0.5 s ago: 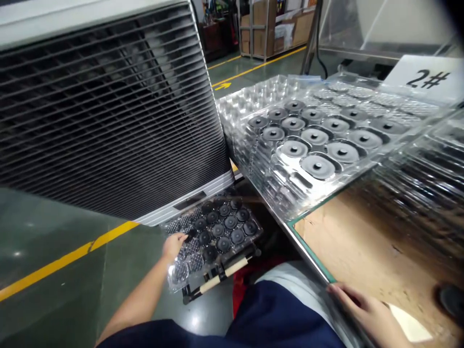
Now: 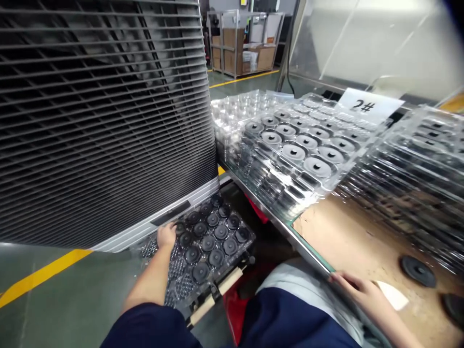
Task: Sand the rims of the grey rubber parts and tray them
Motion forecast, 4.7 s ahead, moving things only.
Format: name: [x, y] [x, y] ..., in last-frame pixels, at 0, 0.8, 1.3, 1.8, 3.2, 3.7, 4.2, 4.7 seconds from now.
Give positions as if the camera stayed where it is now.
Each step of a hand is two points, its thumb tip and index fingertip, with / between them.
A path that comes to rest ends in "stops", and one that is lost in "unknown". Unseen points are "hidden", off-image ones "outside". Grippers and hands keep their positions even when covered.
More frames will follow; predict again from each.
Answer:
grey oval rubber part: hidden hidden hidden outside [442, 247] outside outside outside
white wedge sanding sponge: [392, 295] [392, 295] [392, 295] hidden [410, 305] outside outside outside
left hand: [179, 224]/[174, 219] [400, 275]/[389, 280] [375, 249]/[371, 247] outside [421, 235]/[413, 234] outside/[434, 234] outside outside
right hand: [332, 274]/[330, 285] [401, 278]/[404, 272] unknown

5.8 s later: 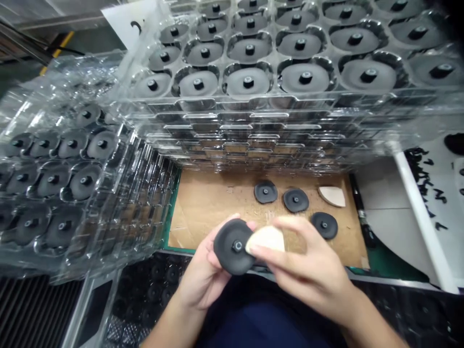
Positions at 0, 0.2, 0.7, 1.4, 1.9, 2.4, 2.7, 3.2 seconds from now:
grey oval rubber part: [236, 246] [231, 246] [224, 235] [225, 240] [238, 253] [243, 254] [233, 234] [242, 234]
white wedge sanding sponge: [266, 242] [259, 259] [255, 239] [277, 221] [256, 227] [261, 236] [270, 271] [278, 223]
left hand: [219, 253]/[235, 219] [225, 254]/[230, 216] [229, 258]/[212, 216] [217, 257]/[213, 215] [226, 253]/[246, 228] [230, 263]/[242, 222] [224, 244]/[229, 213] [233, 246]/[238, 213]
right hand: [275, 259]/[250, 251] [270, 260]/[246, 250] [259, 258]/[241, 242] [280, 236]/[269, 219] [274, 240]/[241, 242] [278, 251]/[243, 241] [274, 273]/[256, 259] [275, 234]/[272, 213]

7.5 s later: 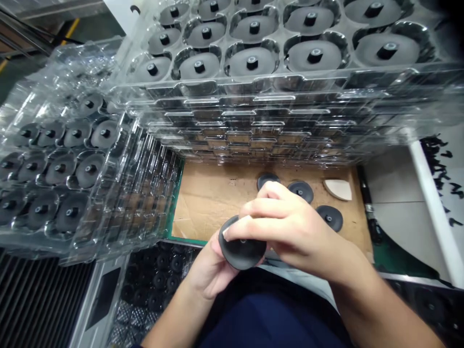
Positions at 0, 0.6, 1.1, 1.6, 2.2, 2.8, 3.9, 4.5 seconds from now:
grey oval rubber part: [242, 245] [245, 248] [247, 253] [241, 251] [234, 248] [250, 256] [233, 228] [237, 230]
white wedge sanding sponge: [233, 232] [269, 229] [282, 212] [287, 224] [294, 242] [256, 240] [275, 224] [246, 252]
left hand: [235, 240]/[250, 221] [226, 243]/[260, 227] [232, 255]/[261, 227] unknown
right hand: [242, 243]/[229, 248] [270, 227]/[262, 219] [279, 216]/[271, 208] [259, 262]/[232, 268] [297, 239]/[286, 230] [275, 266]/[246, 259] [270, 225]/[259, 222] [238, 243]/[223, 242]

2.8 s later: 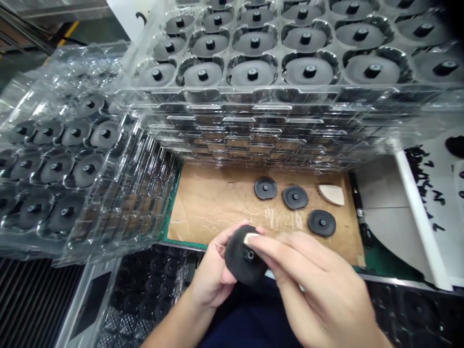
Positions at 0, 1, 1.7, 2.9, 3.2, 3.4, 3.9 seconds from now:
grey oval rubber part: [246, 255] [230, 228] [234, 230] [240, 246] [250, 242] [248, 246] [241, 260]
white wedge sanding sponge: [253, 239] [271, 225] [242, 251] [256, 225] [228, 271] [253, 223] [221, 234]
left hand: [231, 273]/[242, 221] [225, 235]/[229, 206] [241, 236]/[235, 206] [228, 257]/[244, 218] [252, 252]/[257, 225] unknown
right hand: [271, 263]/[243, 257] [266, 226]/[256, 223] [235, 242]/[220, 241] [258, 223]/[248, 219] [271, 252]/[241, 247] [262, 235]/[235, 235] [249, 237]/[223, 228]

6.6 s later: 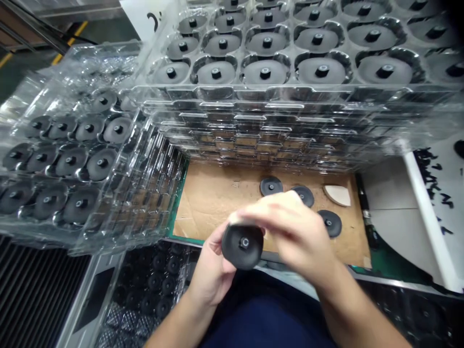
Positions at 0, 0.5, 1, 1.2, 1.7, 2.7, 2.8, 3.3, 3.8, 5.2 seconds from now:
grey oval rubber part: [242, 244] [243, 254] [249, 266] [239, 248] [248, 256] [244, 255] [248, 244] [240, 255] hidden [246, 306]
white wedge sanding sponge: [241, 218] [279, 218] [252, 254] [262, 295] [279, 236] [252, 242] [239, 246] [261, 262] hidden [243, 221]
left hand: [234, 270]/[238, 216] [235, 266]/[251, 226] [240, 277]/[263, 237] [224, 268]/[243, 221] [237, 274]/[251, 228] [251, 265]/[250, 220] [250, 263]/[247, 219] [245, 270]/[242, 231] unknown
right hand: [265, 222]/[239, 225] [279, 226]/[261, 222] [271, 275]/[242, 268] [278, 290]/[255, 279] [287, 256]/[271, 236] [277, 263]/[261, 235] [268, 266]/[250, 242] [266, 269]/[246, 261] [235, 275]/[209, 279] [261, 321]/[254, 304]

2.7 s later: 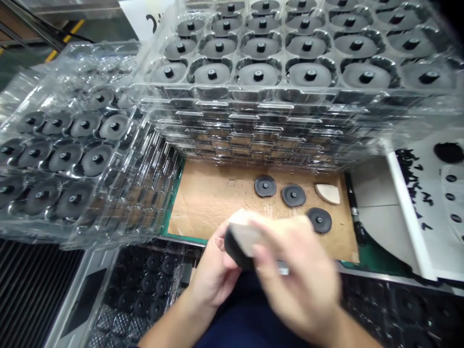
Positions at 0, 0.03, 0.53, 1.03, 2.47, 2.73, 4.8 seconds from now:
grey oval rubber part: [238, 247] [242, 237] [234, 248] hidden [239, 295] [245, 315] [16, 85]
white wedge sanding sponge: [245, 235] [233, 239] [254, 254] hidden [239, 218] stops
left hand: [243, 254]/[244, 214] [242, 252]/[241, 214] [238, 261]/[236, 226] unknown
right hand: [268, 251]/[253, 224] [259, 255]/[242, 232] [257, 259]/[238, 252] [227, 262]/[203, 268] [252, 308]/[246, 293] outside/[260, 325] unknown

